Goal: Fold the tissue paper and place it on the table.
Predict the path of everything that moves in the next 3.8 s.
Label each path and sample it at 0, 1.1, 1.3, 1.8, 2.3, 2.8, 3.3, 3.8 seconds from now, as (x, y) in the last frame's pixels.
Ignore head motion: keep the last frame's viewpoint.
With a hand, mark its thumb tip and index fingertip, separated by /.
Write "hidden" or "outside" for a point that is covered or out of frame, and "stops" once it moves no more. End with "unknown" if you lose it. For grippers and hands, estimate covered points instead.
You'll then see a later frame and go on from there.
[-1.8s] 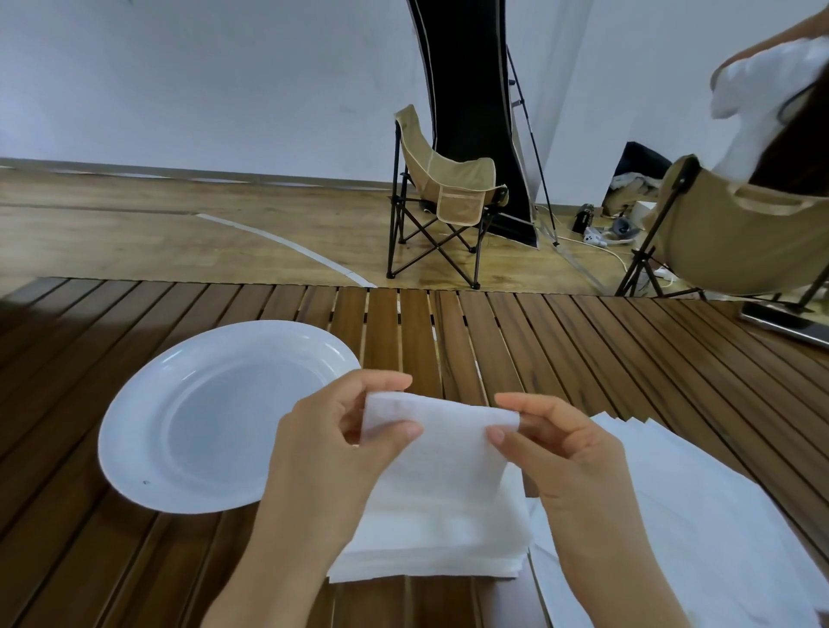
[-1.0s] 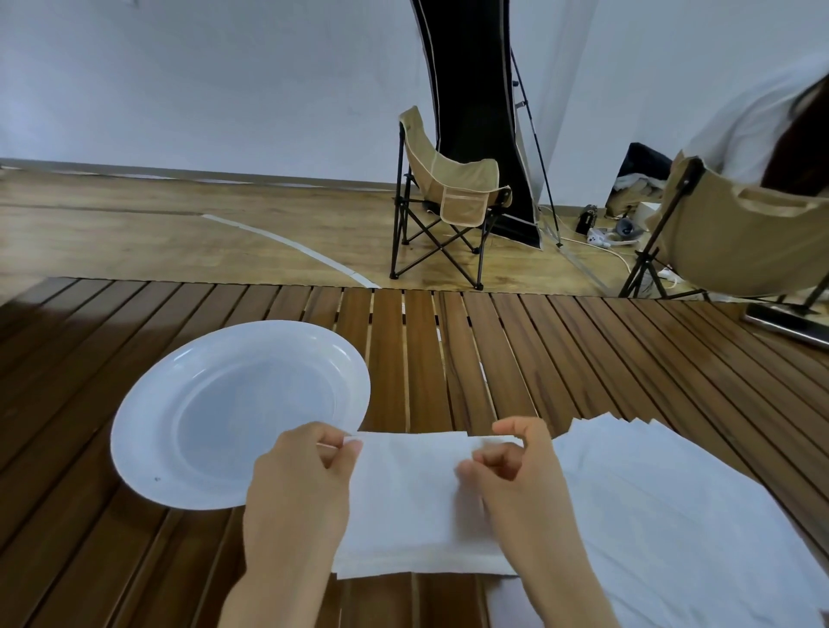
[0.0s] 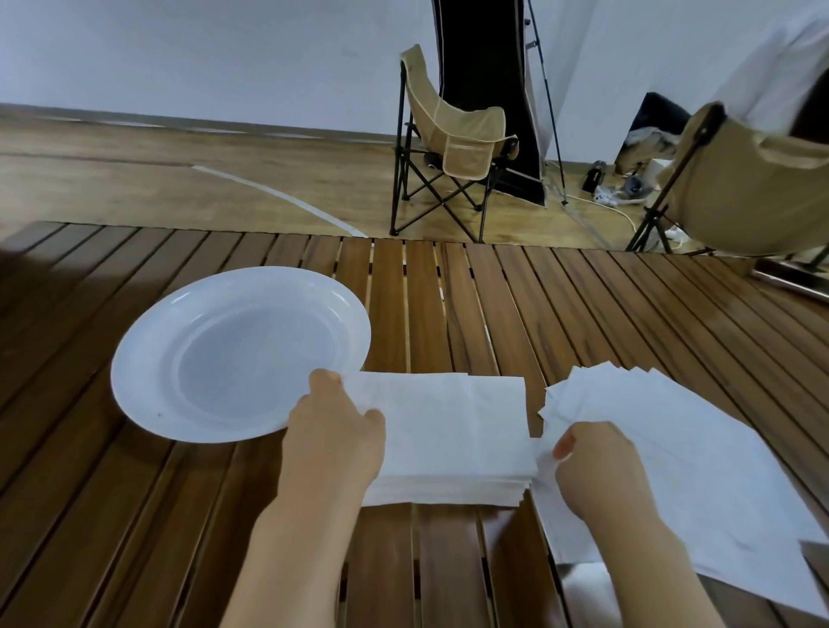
white tissue: (609, 447) (570, 424) (549, 368) (506, 377) (470, 384) (452, 389) (425, 420) (407, 418)
left hand: (368, 398)/(336, 363) (361, 370)/(333, 332) (390, 364)/(383, 331) (428, 324)/(435, 335) (428, 365)/(436, 348) (410, 338)/(410, 332) (361, 370)/(359, 376) (359, 380)/(333, 368)
right hand: (576, 458)/(559, 447) (578, 375)/(575, 357) (579, 343)/(576, 323) (560, 339)/(555, 308) (545, 335)/(533, 361) (496, 357)/(490, 371) (464, 403)/(478, 380) (447, 404)/(480, 377)

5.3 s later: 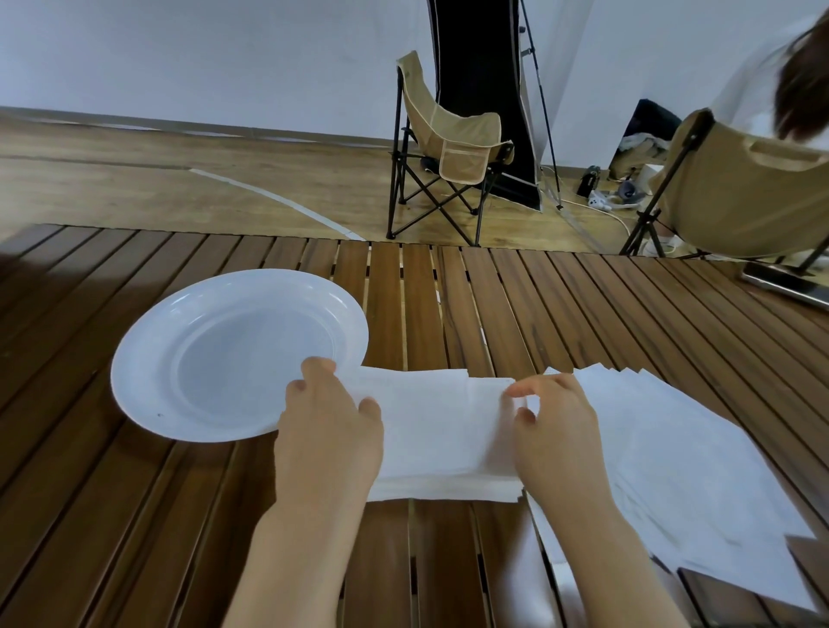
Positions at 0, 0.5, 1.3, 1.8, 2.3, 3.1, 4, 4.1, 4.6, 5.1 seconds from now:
white tissue: hidden hidden hidden (598, 440) (574, 424) (545, 373) (456, 361) (457, 361) (447, 384) (413, 418)
left hand: (363, 382)/(329, 351) (383, 373)/(381, 351) (379, 374)/(378, 353) (380, 375)/(380, 354) (383, 374)/(384, 353) (461, 364)/(453, 349) (437, 314)/(448, 291) (431, 312)/(442, 293) (402, 338)/(390, 360) (361, 376)/(347, 386)
right hand: (528, 403)/(509, 390) (584, 461)/(601, 450) (573, 452)/(554, 433) (569, 453)/(553, 430) (584, 438)/(568, 406) (581, 355)/(560, 347) (498, 349)/(497, 351) (496, 357)/(497, 364) (490, 357)/(490, 357) (459, 397)/(478, 378)

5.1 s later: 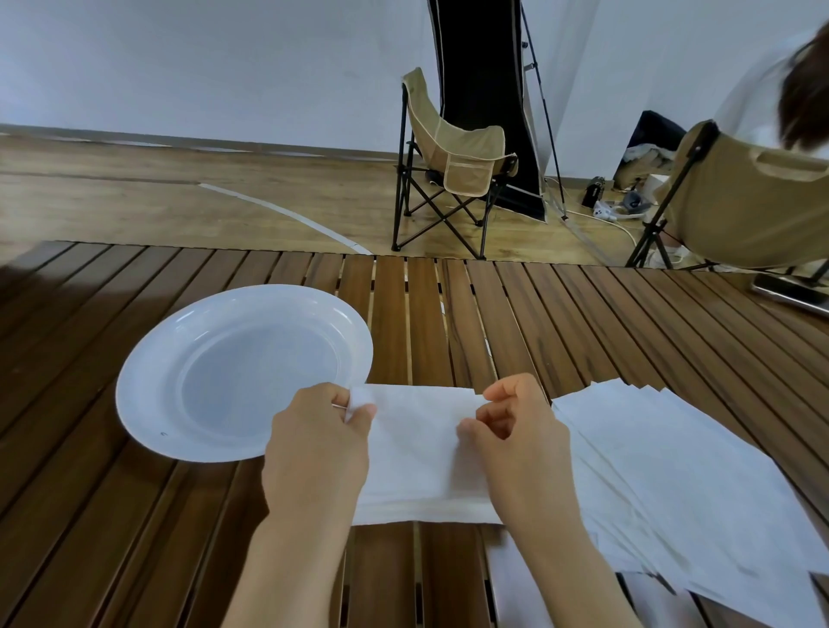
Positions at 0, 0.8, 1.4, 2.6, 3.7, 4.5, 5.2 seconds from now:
white tissue: hidden hidden (592, 451) (461, 339) (436, 394) (413, 412) (407, 452)
left hand: (365, 395)/(351, 405) (358, 387)/(336, 359) (363, 390)/(349, 363) (430, 363)/(410, 285) (416, 338)/(408, 332) (379, 347)/(357, 342) (372, 415)/(371, 397)
right hand: (464, 416)/(484, 397) (551, 422)/(560, 413) (561, 454)/(580, 455) (507, 370)/(516, 326) (504, 367)/(506, 354) (465, 402)/(501, 376) (470, 424)/(467, 426)

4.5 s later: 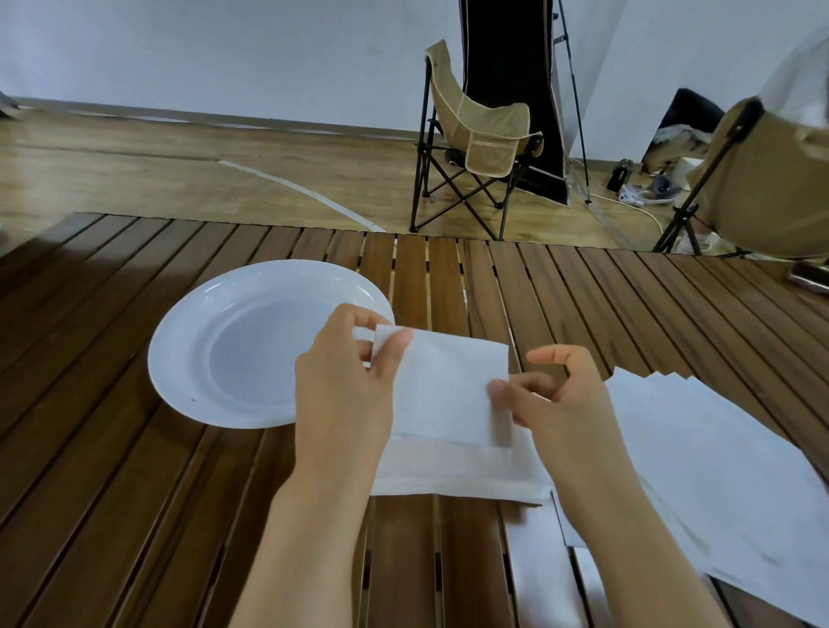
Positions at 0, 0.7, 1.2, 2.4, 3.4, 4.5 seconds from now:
white tissue: (443, 386) (435, 425) (446, 428) stops
white tissue: hidden hidden (616, 428) (599, 426) (536, 341) (574, 324)
left hand: (406, 321)/(384, 316) (395, 390)/(395, 373) (383, 363)/(401, 355) (385, 366)/(396, 353) (483, 377)/(451, 320) (535, 353)/(531, 285)
right hand: (491, 380)/(527, 356) (493, 403)/(491, 405) (600, 444)/(577, 429) (597, 446)/(600, 414) (567, 326)/(580, 301) (638, 288)/(647, 262)

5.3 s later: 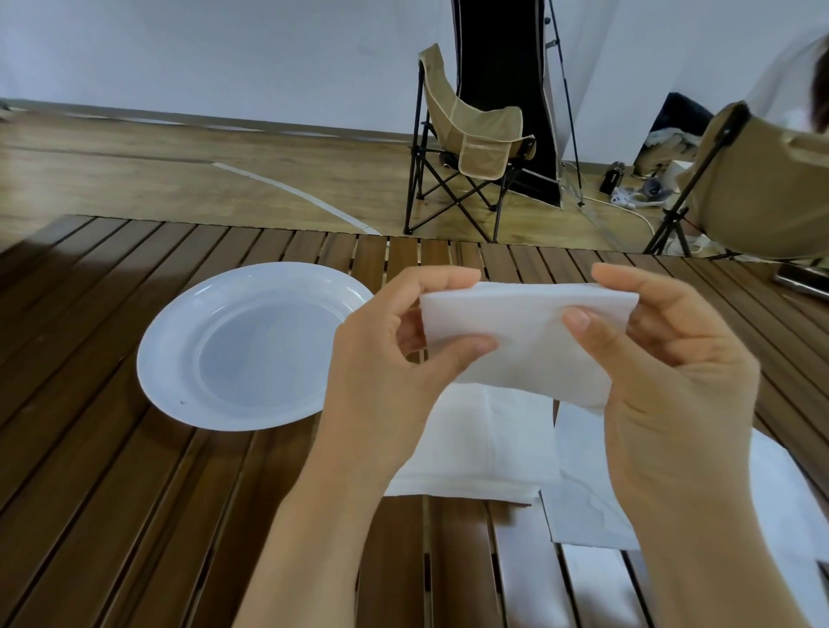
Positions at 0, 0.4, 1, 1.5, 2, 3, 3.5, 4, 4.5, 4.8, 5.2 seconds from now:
white tissue: (531, 339) (481, 334) (427, 409) (430, 410) (434, 424) stops
white tissue: hidden hidden hidden hidden hidden (608, 434) (587, 382) (481, 314) (504, 319) (530, 329) (505, 346)
left hand: (495, 332)/(479, 277) (430, 284)/(426, 288) (378, 362)/(361, 351) (386, 385)/(381, 369) (386, 377)/(384, 360) (390, 372)/(402, 359) (386, 373)/(399, 358) (448, 395)/(413, 316) (489, 384)/(428, 251) (467, 350)/(452, 271) (450, 317)/(453, 285)
right hand: (570, 317)/(595, 274) (539, 316)/(541, 322) (472, 396)/(491, 390) (477, 387)/(485, 380) (537, 397)/(521, 379) (591, 483)/(568, 462) (600, 399)/(583, 368) (527, 343)/(523, 306) (575, 330)/(557, 275) (615, 304)/(568, 256) (540, 342)/(573, 264)

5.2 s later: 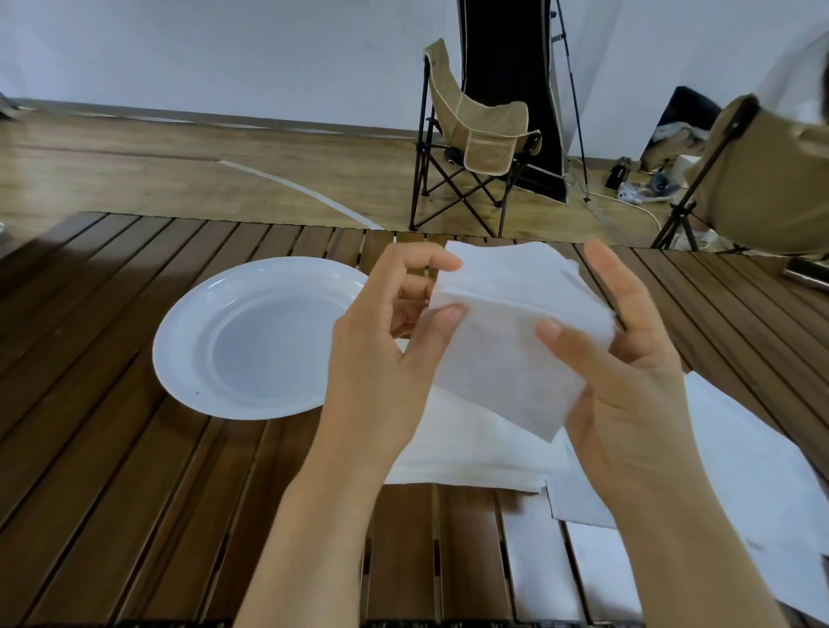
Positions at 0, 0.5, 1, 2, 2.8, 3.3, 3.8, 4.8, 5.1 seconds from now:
white tissue: (516, 334) (476, 350) (467, 341) (441, 392) (444, 407) stops
white tissue: hidden hidden hidden hidden hidden (603, 428) (593, 432) (546, 314) (549, 321)
left hand: (460, 307)/(464, 274) (463, 315)/(447, 294) (445, 316)/(435, 300) (392, 353)/(408, 351) (389, 352)/(410, 344) (390, 354)/(412, 348) (393, 353)/(411, 345) (481, 388)/(460, 268) (511, 360)/(480, 232)
right hand: (549, 330)/(582, 254) (518, 337)/(525, 314) (508, 348)/(519, 316) (487, 378)/(493, 376) (539, 381)/(529, 372) (584, 447)/(574, 436) (600, 454)/(594, 442) (577, 333)/(578, 291) (577, 338)/(591, 306)

